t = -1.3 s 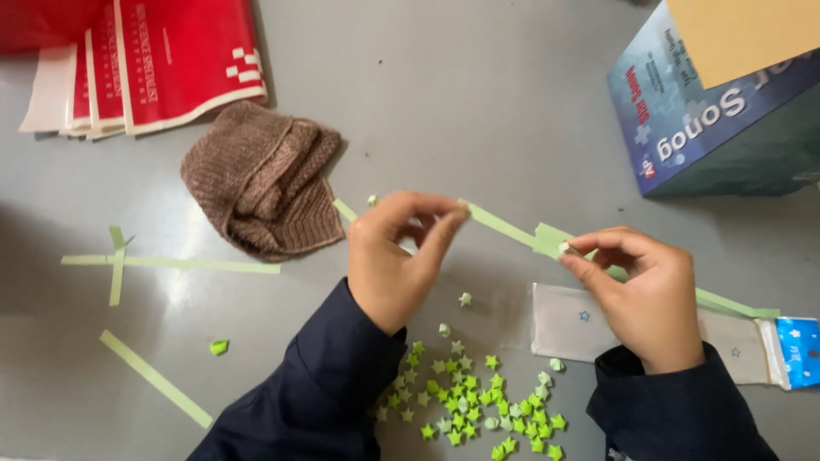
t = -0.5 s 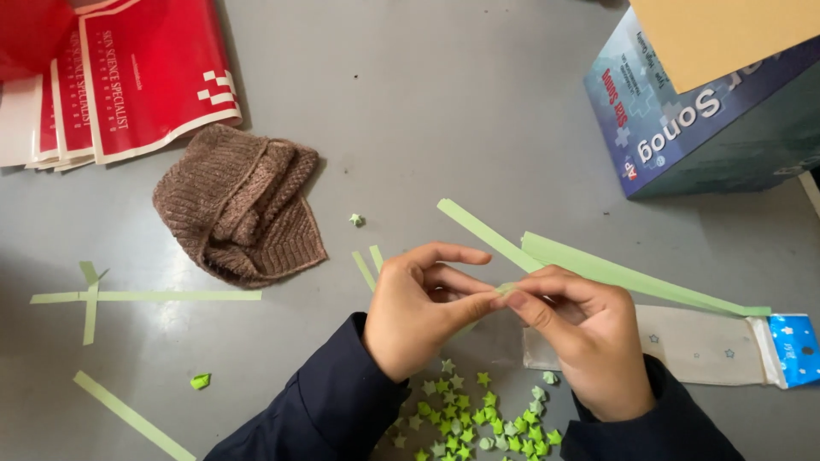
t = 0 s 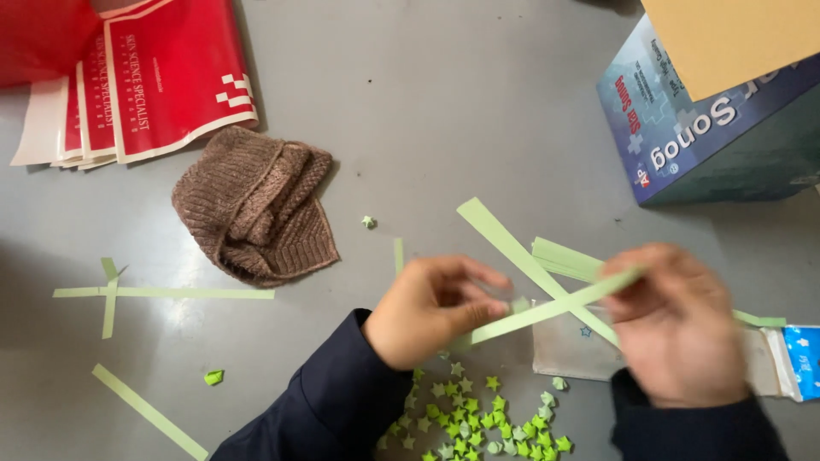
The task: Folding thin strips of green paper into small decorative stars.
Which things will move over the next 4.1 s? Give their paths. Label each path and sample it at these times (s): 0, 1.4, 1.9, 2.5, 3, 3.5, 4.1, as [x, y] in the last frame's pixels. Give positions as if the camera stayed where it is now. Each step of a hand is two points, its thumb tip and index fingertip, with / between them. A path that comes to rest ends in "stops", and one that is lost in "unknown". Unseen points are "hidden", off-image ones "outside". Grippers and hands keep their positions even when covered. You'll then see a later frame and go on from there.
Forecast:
pale green paper strip: [545, 311] [459, 260] [527, 287] [508, 268] [526, 304] [545, 299] [547, 301]
pale green paper strip: [400, 256] [399, 288] stops
left hand: [505, 308]/[508, 291] [494, 276]/[511, 281] [514, 287]/[531, 301] [502, 281]/[490, 318] [502, 322]/[474, 345] [518, 320]/[504, 324] [513, 291]/[504, 301]
right hand: [658, 266]/[633, 271] [534, 304]/[534, 282] [558, 292]/[553, 285] [537, 306]/[534, 294] [516, 324]/[516, 321] [499, 331]/[508, 331] [523, 313]/[522, 299]

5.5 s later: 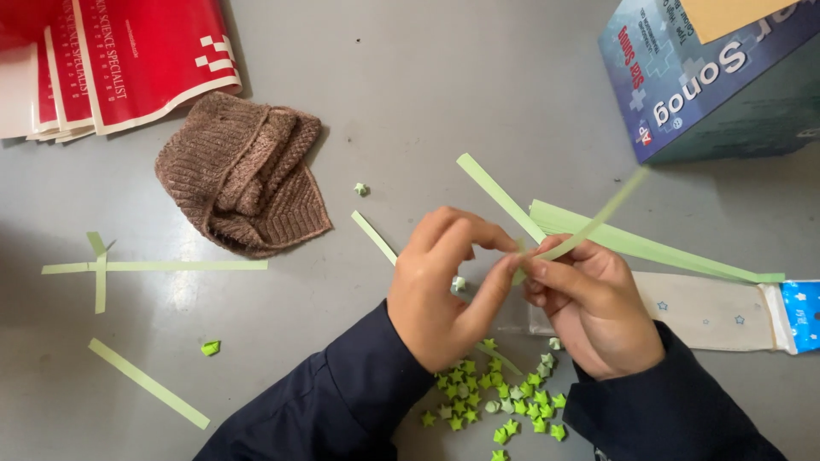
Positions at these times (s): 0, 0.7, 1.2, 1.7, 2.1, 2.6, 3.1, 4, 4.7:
pale green paper strip: [557, 250] [569, 253] [570, 255] [560, 253] [558, 252] [564, 251] [544, 252] [539, 253] [506, 240]
left hand: [509, 254]/[509, 253] [518, 260]/[514, 268] [519, 263]/[514, 267] [512, 262]/[509, 281] [513, 257]/[505, 289] [519, 279]/[505, 299] [518, 282]/[513, 286] [519, 298]/[512, 298] [506, 265]/[500, 270]
right hand: [535, 266]/[540, 253] [530, 270]/[544, 259] [529, 271]/[541, 262] [527, 274]/[542, 258] [530, 272]/[540, 257] [536, 268]/[542, 261] [534, 270]/[538, 252] [528, 275]/[534, 248] [513, 276]/[515, 252]

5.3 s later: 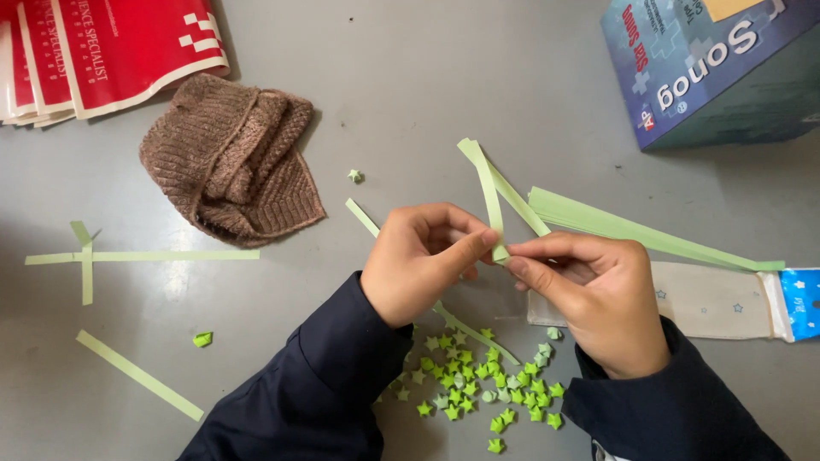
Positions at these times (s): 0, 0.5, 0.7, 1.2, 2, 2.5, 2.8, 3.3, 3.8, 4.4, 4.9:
pale green paper strip: [496, 228] [496, 225] [496, 226] [497, 229] [512, 233] [523, 232] [510, 260] [515, 247] [517, 245] [512, 273] [529, 257]
left hand: [496, 233]/[491, 247] [502, 242]/[497, 252] [501, 240]/[498, 253] [501, 247]/[501, 263] [506, 251]/[513, 267] [505, 253]/[502, 264] [501, 250]/[512, 246] [508, 247]/[517, 238] [508, 244]/[513, 248] [506, 258]/[514, 278] [517, 269]/[520, 270]
right hand: [507, 266]/[506, 256] [507, 265]/[505, 259] [507, 265]/[504, 261] [521, 273]/[519, 248] [521, 264]/[527, 249] [558, 255]/[503, 250] [514, 262]/[527, 279] [520, 262]/[525, 251] [513, 261]/[520, 252] [525, 275]/[532, 265] [519, 268]/[536, 263]

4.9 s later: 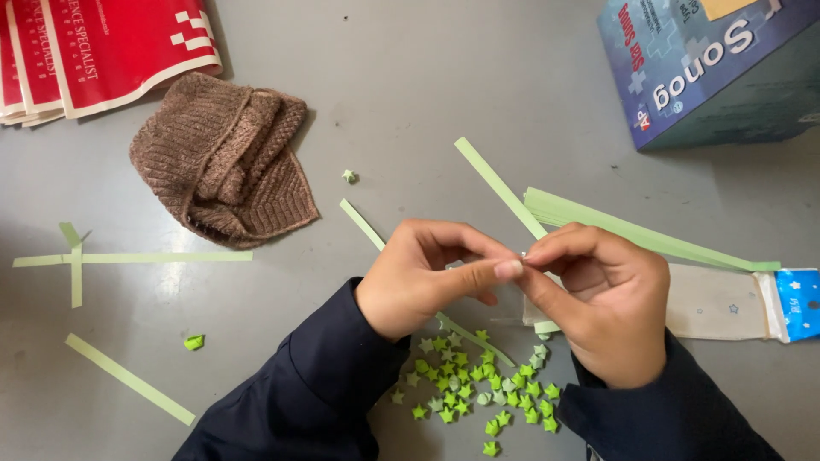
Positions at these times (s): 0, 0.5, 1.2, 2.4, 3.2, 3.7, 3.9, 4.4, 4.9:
pale green paper strip: [524, 257] [504, 256] [521, 251] [514, 256] [507, 249] [509, 245] [507, 244] [511, 265] [504, 250]
left hand: [512, 270]/[515, 270] [496, 237]/[498, 249] [505, 254]/[521, 256] [507, 250]/[528, 252] [500, 234]/[506, 222] [510, 243]/[523, 236] [504, 237]/[512, 232] [508, 259]/[533, 252] [498, 232]/[513, 236]
right hand: [514, 268]/[531, 263] [515, 263]/[530, 243] [520, 260]/[537, 244] [511, 263]/[525, 239] [518, 257]/[527, 230] [518, 252]/[531, 228] [516, 255]/[527, 228] [516, 275]/[527, 232] [512, 263]/[519, 224]

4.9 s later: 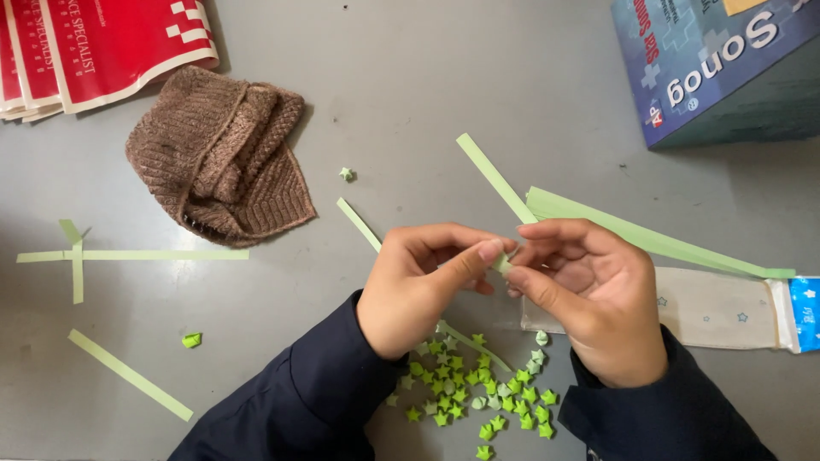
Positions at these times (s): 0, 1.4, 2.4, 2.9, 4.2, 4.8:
left hand: [497, 246]/[513, 249] [496, 249]/[507, 248] [504, 249]/[512, 249] [502, 249]/[508, 248] [506, 262]/[525, 257] [500, 247]/[515, 247]
right hand: [511, 276]/[520, 235] [518, 261]/[528, 234] [519, 263]/[528, 240] [523, 265]/[534, 240] [523, 272]/[536, 241] [521, 261]/[528, 233]

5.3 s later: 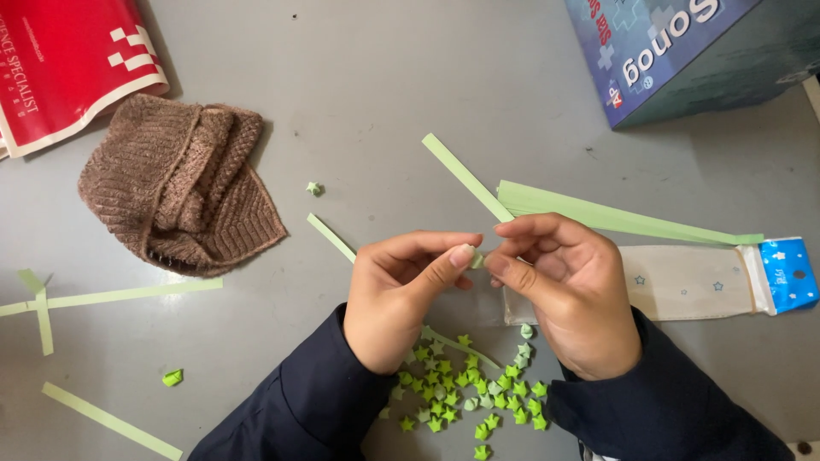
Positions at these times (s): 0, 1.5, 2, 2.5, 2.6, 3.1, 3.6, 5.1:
left hand: [468, 252]/[478, 242] [476, 268]/[503, 239] [469, 256]/[467, 227] [466, 270]/[468, 262] [463, 274]/[464, 268] [468, 280]/[463, 270] [464, 271]/[454, 277] [468, 266]/[462, 239]
right hand: [494, 261]/[499, 234] [490, 262]/[507, 233] [463, 276]/[481, 250] [478, 270]/[484, 245] [477, 272]/[481, 249] [469, 282]/[476, 262] [470, 282]/[478, 259] [474, 273]/[480, 251]

